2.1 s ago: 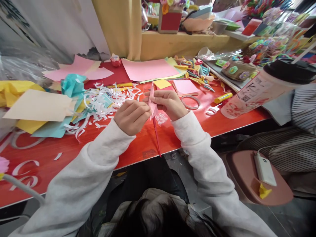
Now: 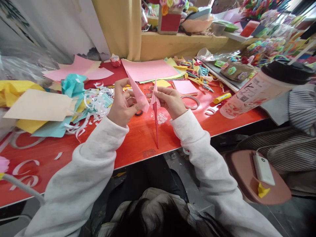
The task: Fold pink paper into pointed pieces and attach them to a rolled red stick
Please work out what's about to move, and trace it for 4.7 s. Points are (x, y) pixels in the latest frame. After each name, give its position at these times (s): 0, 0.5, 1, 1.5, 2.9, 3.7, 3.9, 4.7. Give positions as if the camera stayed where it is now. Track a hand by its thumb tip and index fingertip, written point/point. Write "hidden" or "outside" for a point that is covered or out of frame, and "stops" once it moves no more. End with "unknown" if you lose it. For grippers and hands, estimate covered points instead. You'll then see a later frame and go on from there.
rolled red stick with pink paper tip: (156, 113) (154, 115) (151, 118) (152, 118) (133, 99) (135, 95) (140, 93) (139, 105)
pointed folded pink paper piece: (139, 95) (142, 100) (143, 97) (126, 80) (111, 76) (79, 67) (85, 61) (118, 85)
left hand: (147, 106)/(136, 86) (143, 103)/(140, 88) (146, 107)/(142, 84) (140, 98)/(121, 71) (101, 72)/(108, 69) (69, 62)/(66, 57) (98, 72)/(66, 47) (118, 80)/(113, 77)
right hand: (154, 90)/(150, 89) (149, 94)/(150, 92) (146, 98)/(147, 95) (142, 102)/(143, 99) (146, 100)/(138, 99) (143, 105)/(136, 107) (145, 104)/(138, 96) (140, 108)/(137, 102)

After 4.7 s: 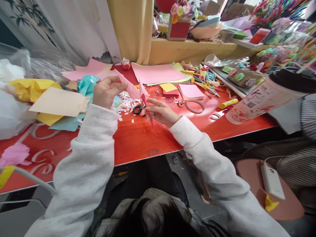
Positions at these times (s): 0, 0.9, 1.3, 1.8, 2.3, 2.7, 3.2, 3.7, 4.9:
rolled red stick with pink paper tip: (146, 105) (147, 115) (148, 115) (147, 116) (147, 114) (147, 113) (149, 114) (146, 111) (148, 115)
pointed folded pink paper piece: (129, 86) (135, 93) (136, 93) (136, 94) (136, 92) (132, 92) (136, 93) (129, 91) (137, 96)
left hand: (130, 82)/(124, 79) (137, 88)/(131, 83) (138, 89)/(131, 82) (138, 90)/(132, 79) (140, 90)/(133, 78) (134, 90)/(130, 81) (135, 89)/(131, 81) (128, 86)/(122, 76) (135, 92)/(132, 91)
right hand: (147, 109)/(145, 102) (146, 113)/(140, 106) (146, 112)/(141, 106) (144, 113)/(137, 106) (145, 111)/(138, 103) (146, 111)/(140, 100) (147, 111)/(139, 102) stops

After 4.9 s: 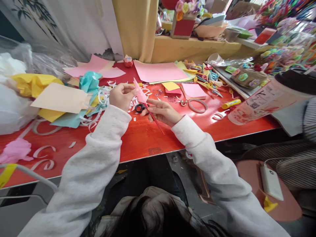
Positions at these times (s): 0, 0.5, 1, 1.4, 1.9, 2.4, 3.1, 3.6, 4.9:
rolled red stick with pink paper tip: (150, 113) (149, 114) (148, 114) (149, 118) (155, 118) (155, 119) (154, 114) (155, 112) (148, 117)
pointed folded pink paper piece: (140, 93) (138, 95) (139, 100) (140, 102) (143, 101) (143, 102) (145, 95) (144, 91) (139, 99)
left hand: (138, 90)/(135, 88) (130, 78)/(128, 75) (137, 85)/(134, 79) (138, 84)/(136, 80) (139, 83)/(135, 79) (138, 82)/(136, 90) (150, 97)/(145, 103) (148, 92)/(149, 97) (140, 87)/(141, 92)
right hand: (149, 109)/(141, 101) (147, 111)/(141, 100) (140, 98)/(135, 98) (140, 100)/(136, 101) (146, 91)/(136, 101) (139, 105)/(139, 106) (146, 95)/(149, 101) (150, 91)/(152, 100) (141, 109)/(143, 113)

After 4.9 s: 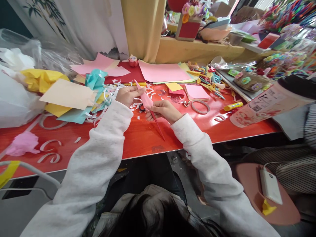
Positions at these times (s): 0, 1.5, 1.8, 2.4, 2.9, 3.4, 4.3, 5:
rolled red stick with pink paper tip: (153, 115) (156, 114) (154, 115) (156, 114) (148, 109) (161, 88) (156, 93) (157, 93)
pointed folded pink paper piece: (145, 98) (145, 93) (143, 91) (147, 87) (139, 86) (167, 63) (155, 65) (162, 68)
left hand: (147, 86)/(146, 91) (151, 91)/(146, 96) (154, 98)/(149, 99) (152, 88)/(151, 98) (151, 93)/(146, 98) (165, 108)/(160, 110) (160, 108)/(158, 112) (162, 108)/(158, 111)
right hand: (146, 107)/(148, 111) (148, 104)/(147, 110) (146, 108)/(147, 113) (149, 103)/(147, 110) (146, 109)/(146, 114) (158, 96)/(155, 96) (153, 100)/(153, 107) (151, 100)/(157, 110)

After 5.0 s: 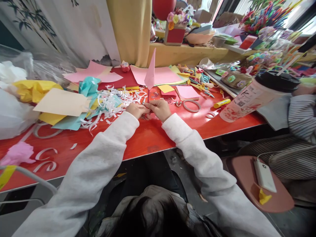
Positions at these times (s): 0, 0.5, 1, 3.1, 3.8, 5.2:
rolled red stick with pink paper tip: (149, 96) (148, 97) (156, 94) (150, 98) (147, 97) (147, 99)
pointed folded pink paper piece: (151, 72) (152, 77) (166, 76) (153, 78) (151, 77) (149, 85)
left hand: (154, 110)/(150, 113) (153, 110)/(150, 112) (152, 100)/(152, 107) (147, 97)/(144, 96) (143, 99)/(145, 99) (145, 106)/(149, 103)
right hand: (144, 103)/(149, 112) (146, 105)/(143, 105) (152, 99)/(150, 95) (147, 103)/(144, 103) (145, 102)/(141, 98) (144, 105)/(145, 106)

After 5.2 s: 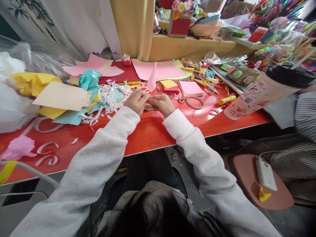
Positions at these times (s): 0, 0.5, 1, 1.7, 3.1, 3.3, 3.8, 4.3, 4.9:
rolled red stick with pink paper tip: (150, 94) (151, 94) (153, 94) (149, 94) (143, 100) (143, 99) (142, 102) (145, 104) (153, 89)
pointed folded pink paper piece: (152, 79) (156, 75) (158, 76) (154, 76) (132, 84) (133, 81) (132, 82) (138, 78) (153, 66)
left hand: (147, 101)/(152, 98) (149, 99)/(151, 93) (149, 102)/(149, 97) (148, 102)/(149, 97) (142, 91)/(140, 95) (142, 88)/(140, 92) (125, 75)/(140, 87) (143, 87)/(141, 95) (152, 99)/(150, 93)
right hand: (146, 100)/(148, 102) (148, 97)/(149, 100) (149, 98)/(154, 102) (149, 101)/(147, 100) (145, 106)/(144, 104) (147, 105)/(146, 105) (145, 107)/(141, 108) (147, 112)/(147, 114) (151, 94)/(153, 95)

